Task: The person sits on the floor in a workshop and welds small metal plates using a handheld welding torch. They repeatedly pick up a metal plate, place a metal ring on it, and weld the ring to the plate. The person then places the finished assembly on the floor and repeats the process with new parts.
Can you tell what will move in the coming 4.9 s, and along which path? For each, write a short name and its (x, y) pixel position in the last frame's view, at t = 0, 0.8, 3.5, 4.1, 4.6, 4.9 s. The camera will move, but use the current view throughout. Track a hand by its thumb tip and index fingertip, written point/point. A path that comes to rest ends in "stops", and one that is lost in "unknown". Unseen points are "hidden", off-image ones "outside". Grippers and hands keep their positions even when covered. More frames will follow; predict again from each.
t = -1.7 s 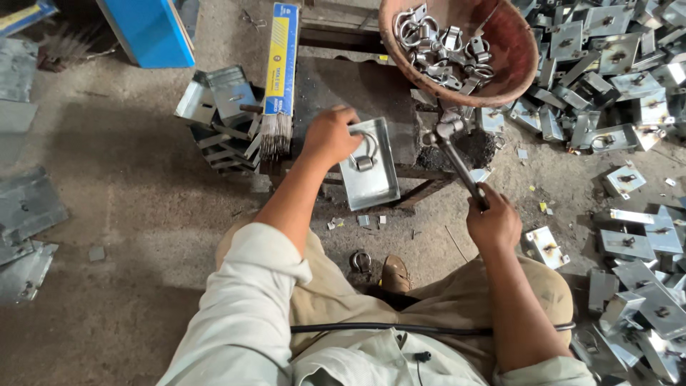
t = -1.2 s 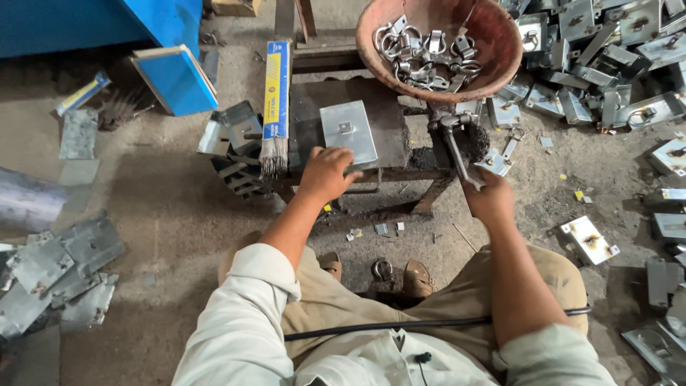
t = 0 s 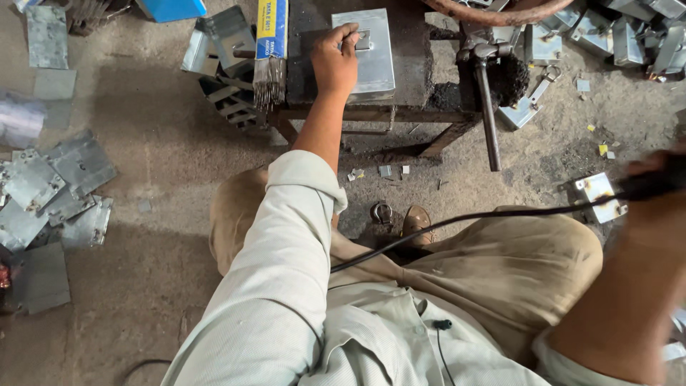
metal tray plate with ring handle: (364, 51) (359, 65) (361, 70) (362, 67) (360, 60) (359, 56)
black welding electrode holder with rod: hidden (508, 148) (485, 144) (485, 142) (520, 140) (522, 144)
left hand: (355, 34)/(354, 24) (340, 39)/(333, 41) (346, 42)/(337, 49) (344, 43)/(337, 53) (346, 35)/(338, 36) (330, 34)/(326, 27)

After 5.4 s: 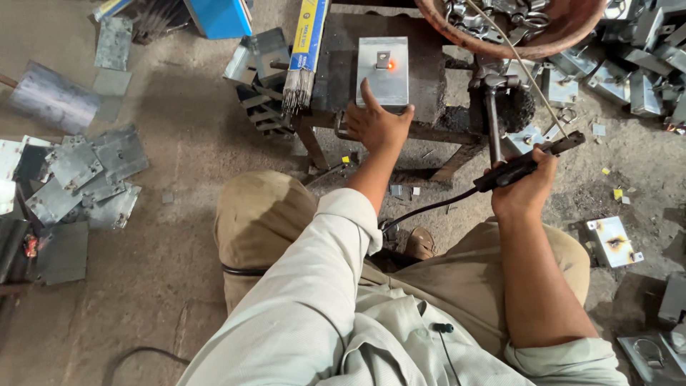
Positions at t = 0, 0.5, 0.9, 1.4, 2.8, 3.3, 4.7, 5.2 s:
metal tray plate with ring handle: (383, 71) (406, 63) (421, 65) (429, 101) (433, 94) (427, 93) (362, 97) (362, 97)
black welding electrode holder with rod: (530, 164) (563, 173) (578, 178) (561, 174) (535, 177) (534, 177) (390, 197) (392, 196)
left hand: (412, 107)/(362, 80) (358, 103)/(420, 105) (376, 101)/(374, 79) (368, 134)/(369, 76) (366, 128)/(368, 70) (367, 127)/(365, 71) (303, 77)/(307, 78) (303, 76)/(306, 77)
right hand: (541, 152)/(531, 154) (578, 160)/(569, 160) (574, 171)/(589, 167) (537, 178)/(565, 156) (514, 180)/(535, 166) (511, 179)/(532, 164) (388, 212)/(392, 178) (389, 209)/(392, 177)

